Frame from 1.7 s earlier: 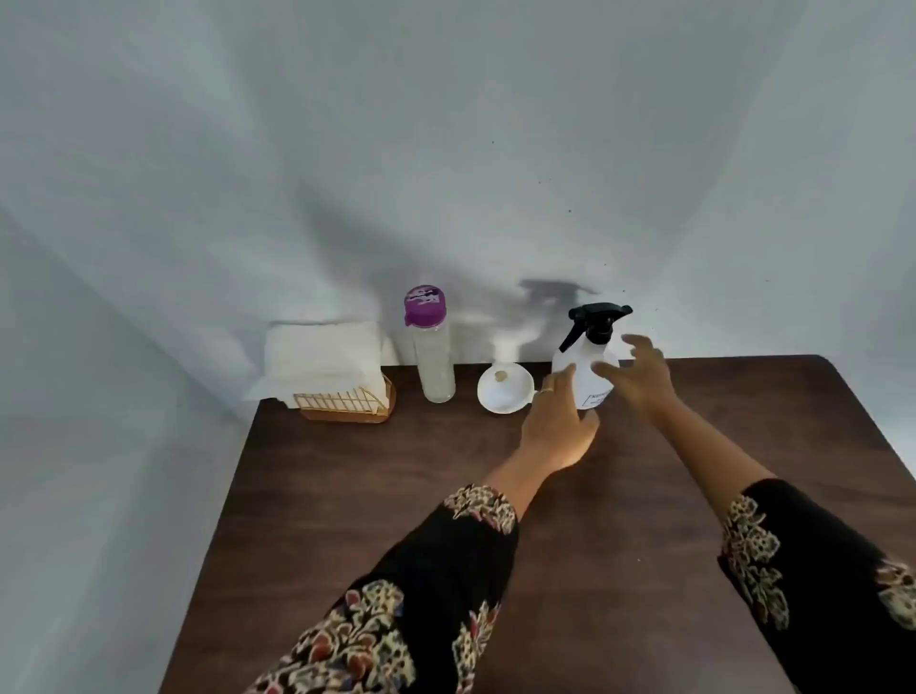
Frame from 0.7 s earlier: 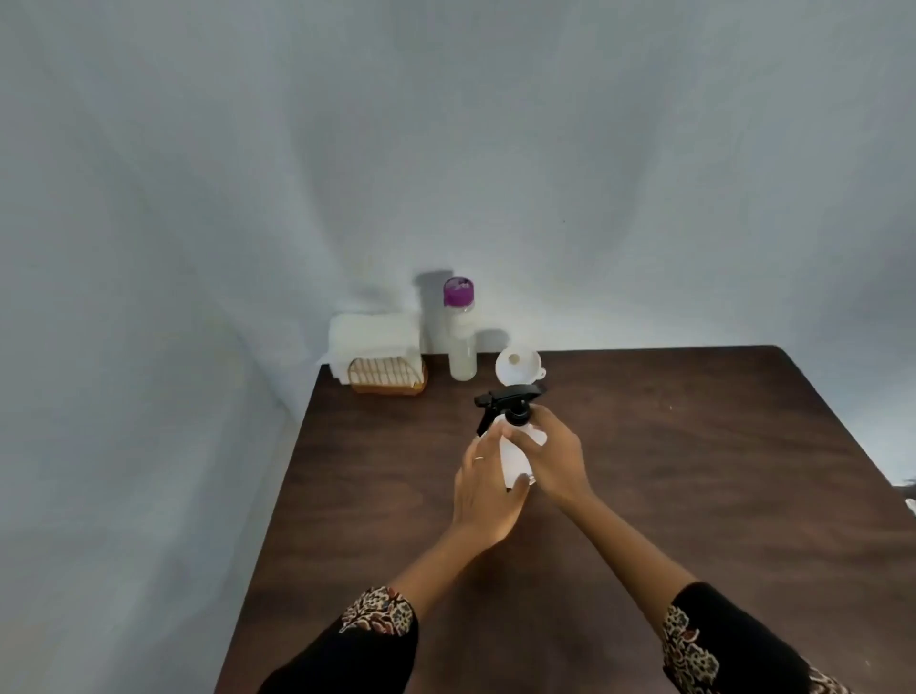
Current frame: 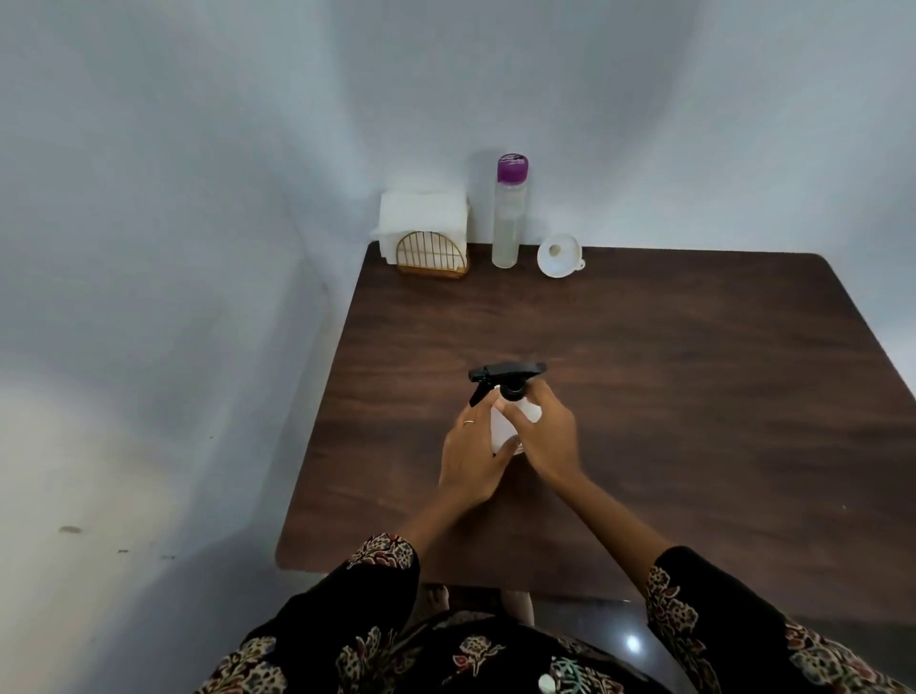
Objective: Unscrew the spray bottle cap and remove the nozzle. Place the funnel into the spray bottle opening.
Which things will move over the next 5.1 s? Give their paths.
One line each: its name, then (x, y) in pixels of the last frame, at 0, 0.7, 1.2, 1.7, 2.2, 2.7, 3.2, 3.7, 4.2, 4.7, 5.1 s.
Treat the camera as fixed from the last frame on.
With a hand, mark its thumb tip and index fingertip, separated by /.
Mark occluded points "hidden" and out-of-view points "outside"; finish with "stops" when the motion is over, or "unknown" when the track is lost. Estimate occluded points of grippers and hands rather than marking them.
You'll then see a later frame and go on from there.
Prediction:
black spray nozzle with tube: (508, 378) (514, 384) (513, 384) (512, 385) (506, 355) (542, 265) (580, 208) (609, 254) (566, 370) (560, 380) (560, 380)
left hand: (529, 430)/(496, 386) (517, 428)/(501, 394) (518, 429)/(500, 399) (520, 430)/(500, 405) (529, 427)/(503, 387) (522, 429)/(502, 384) (523, 429)/(503, 384) (526, 429)/(503, 382) (522, 431)/(499, 383) (456, 362)/(452, 345) (545, 271)/(528, 256)
right hand: (503, 399)/(507, 388) (500, 409)/(508, 388) (500, 406)/(522, 375) (502, 398)/(522, 375) (506, 375)/(516, 354) (535, 295)/(555, 263) (566, 244)/(583, 195) (606, 283)/(619, 278) (564, 388)/(585, 384) (603, 328)/(614, 331) (573, 267)/(592, 249)

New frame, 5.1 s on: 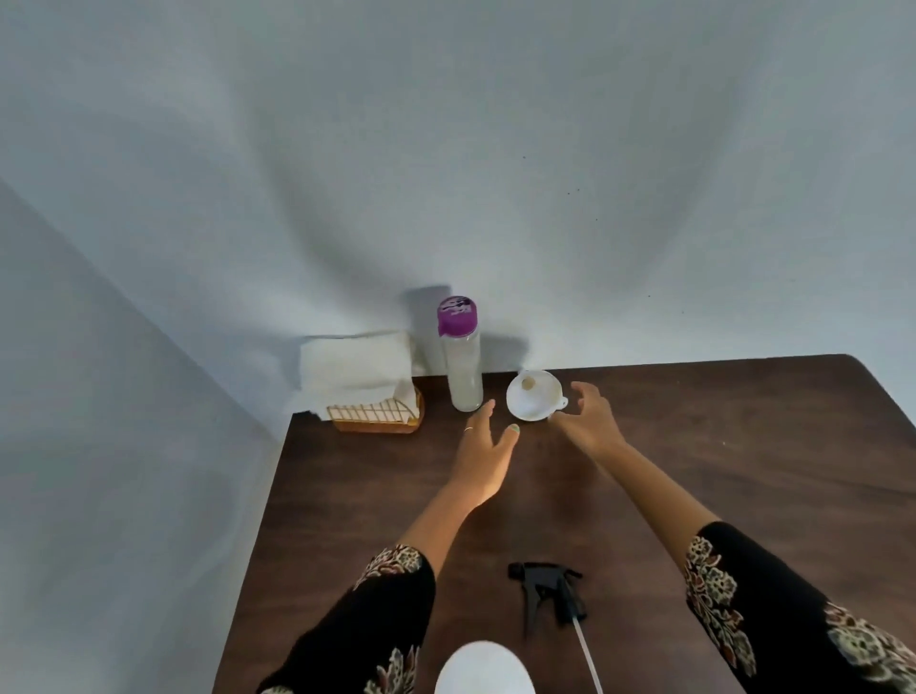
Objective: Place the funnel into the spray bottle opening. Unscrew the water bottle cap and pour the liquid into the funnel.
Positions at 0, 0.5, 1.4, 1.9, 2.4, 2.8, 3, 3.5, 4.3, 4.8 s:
white spray bottle body: (484, 673) (484, 673) (484, 673) (499, 679) (498, 689) outside outside outside stops
white plastic funnel: (534, 395) (540, 393) (505, 599) (476, 668) (477, 674) (481, 681) outside (493, 687) stops
clear water bottle: (462, 371) (462, 371) (462, 371) (462, 371) (462, 371) (462, 371) (462, 371) (462, 371) (462, 360) (460, 447)
purple bottle cap: (457, 315) (457, 315) (457, 315) (457, 315) (457, 315) (457, 315) (457, 315) (457, 315) (458, 313) (447, 375)
left hand: (515, 427)/(494, 400) (536, 415)/(520, 382) (471, 681)/(492, 639) outside/(478, 669) outside/(467, 649) outside/(470, 646) outside/(482, 668) (410, 576)/(415, 544) (489, 352)/(453, 330) (494, 425)/(454, 396)
right hand: (551, 417)/(572, 384) (553, 402)/(557, 368) (544, 554)/(516, 537) (504, 625)/(488, 591) (500, 642)/(490, 599) (494, 654)/(489, 590) (478, 666)/(485, 576) (507, 467)/(516, 497) (434, 326)/(461, 304) (416, 398)/(461, 370)

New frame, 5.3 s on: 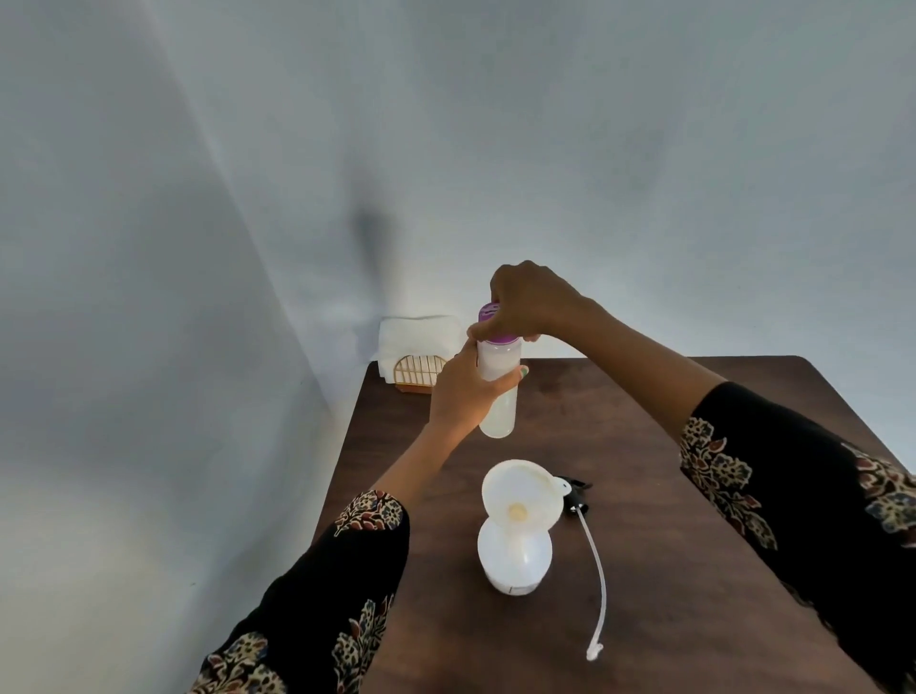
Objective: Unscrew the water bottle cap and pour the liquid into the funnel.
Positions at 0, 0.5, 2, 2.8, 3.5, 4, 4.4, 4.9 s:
clear water bottle: (498, 385) (499, 407) (505, 404) (510, 396) (508, 406) (517, 414) (525, 384) (558, 377)
purple bottle cap: (495, 321) (504, 353) (507, 341) (539, 304) (616, 555) stops
left hand: (524, 368)/(490, 338) (528, 386)/(497, 355) (529, 390)/(505, 354) (534, 399)/(513, 363) (534, 413)/(515, 382) (543, 421)/(522, 389) (551, 394)/(533, 360) (534, 448)/(518, 398)
right hand: (472, 332)/(503, 314) (465, 328)/(517, 336) (493, 352)/(500, 337) (519, 330)/(516, 301) (607, 556)/(634, 562) (598, 464)/(603, 459) (505, 412)/(522, 364) (533, 398)/(556, 360)

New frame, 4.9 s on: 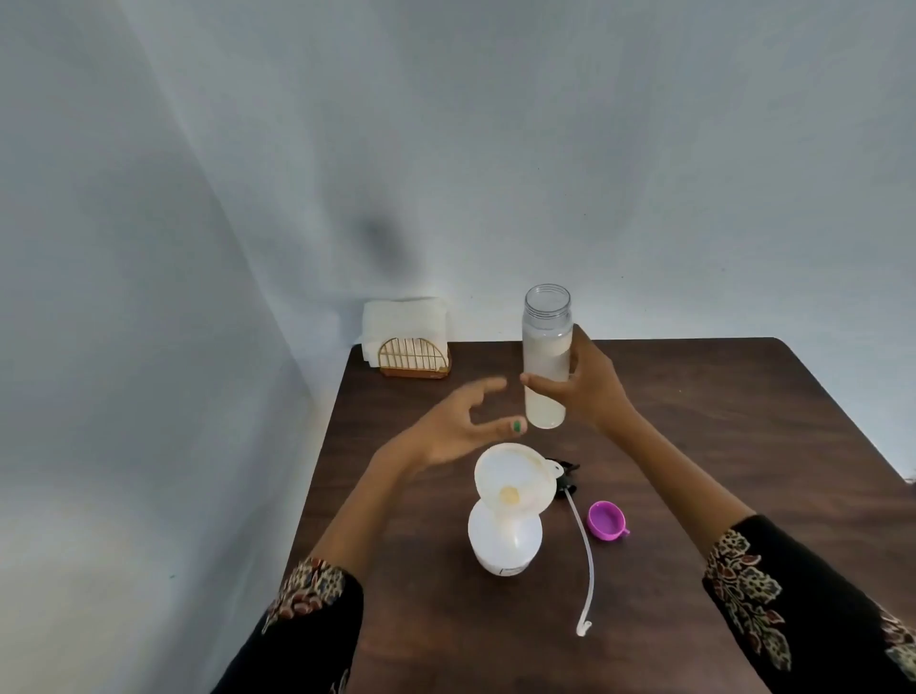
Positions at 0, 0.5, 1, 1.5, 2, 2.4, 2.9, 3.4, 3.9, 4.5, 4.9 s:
clear water bottle: (547, 356) (563, 389) (566, 411) (571, 410) (571, 405) (571, 401) (573, 403) (572, 405) (569, 405) stops
left hand: (524, 426)/(506, 378) (529, 523)/(513, 436) (526, 528)/(511, 445) (524, 527)/(510, 445) (526, 523)/(510, 441) (526, 521)/(510, 438) (524, 525)/(510, 442) stops
right hand: (521, 377)/(543, 339) (545, 417)/(559, 369) (561, 433)/(558, 390) (586, 437)/(557, 393) (576, 432)/(555, 386) (574, 428)/(554, 383) (575, 428)/(556, 383) (582, 423)/(555, 386) (577, 423)/(550, 386) (570, 425)/(546, 386) (567, 426)/(544, 387)

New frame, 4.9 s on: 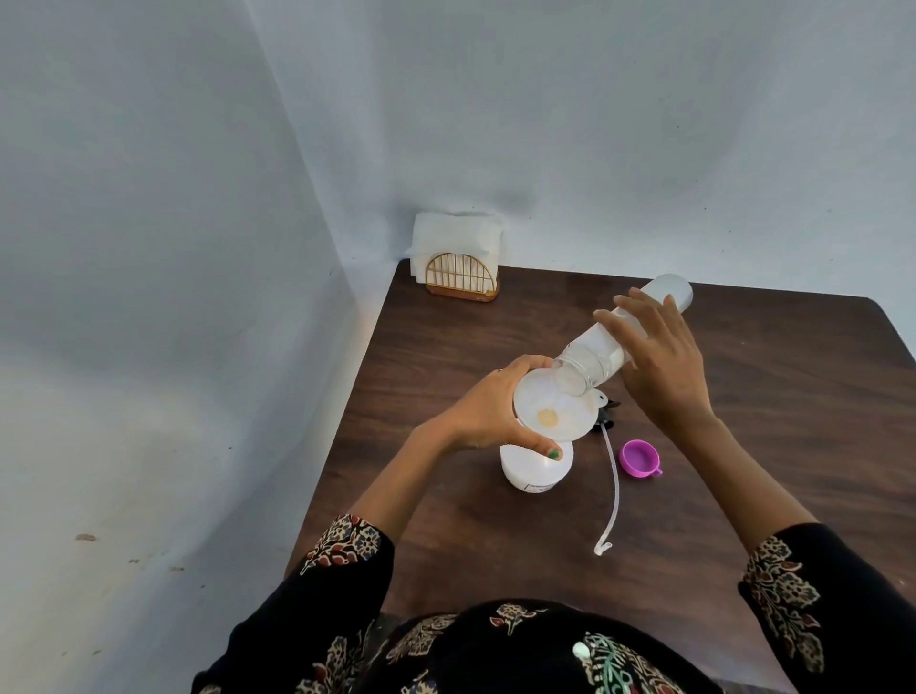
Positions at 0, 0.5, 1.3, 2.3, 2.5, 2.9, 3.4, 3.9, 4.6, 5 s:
right hand: (621, 358)/(605, 312) (623, 361)/(607, 316) (615, 366)/(603, 318) (628, 344)/(604, 309) (629, 342)/(605, 307) (624, 347)/(603, 309) (627, 343)/(606, 309) (634, 337)/(607, 309) (625, 347)/(605, 312) (622, 348)/(605, 310)

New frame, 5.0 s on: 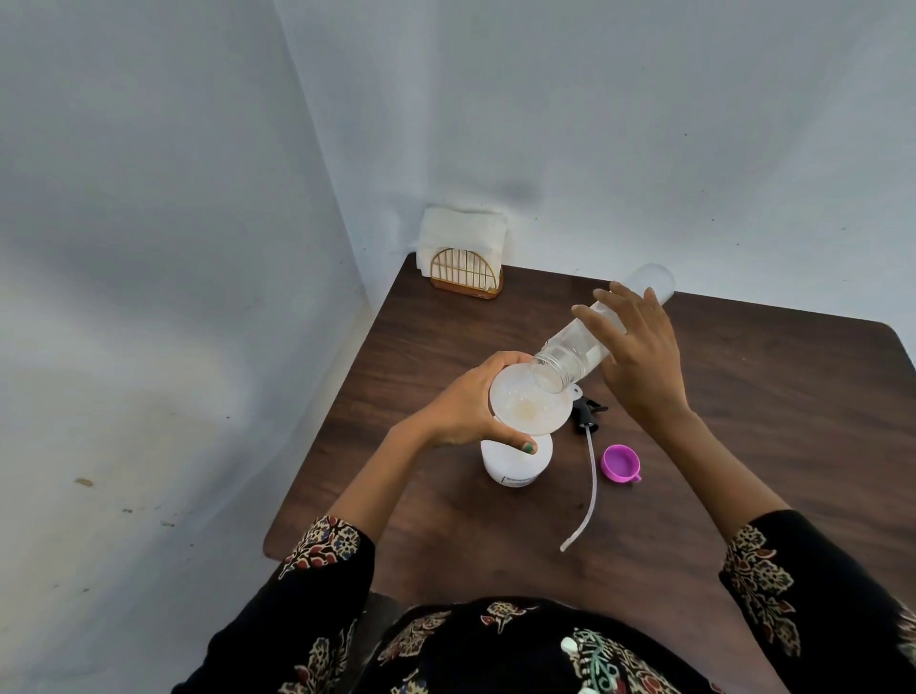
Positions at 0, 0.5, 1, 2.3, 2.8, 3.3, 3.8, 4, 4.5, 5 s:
clear water bottle: (600, 329) (601, 329) (602, 331) (600, 320) (598, 321) (598, 320) (595, 323) (599, 332) (595, 320) (602, 242)
left hand: (536, 442)/(531, 360) (535, 439)/(531, 360) (534, 439)/(530, 359) (528, 438)/(524, 355) (529, 437)/(524, 354) (529, 436)/(523, 353) (527, 435)/(523, 355) (539, 436)/(531, 355) (542, 440)/(529, 337) (597, 317)/(579, 248)
right hand: (602, 344)/(585, 304) (604, 344)/(583, 304) (602, 348)/(584, 307) (612, 332)/(582, 295) (604, 337)/(579, 296) (608, 334)/(581, 295) (599, 346)/(576, 301) (605, 356)/(581, 311) (568, 347)/(603, 301) (563, 250)/(604, 220)

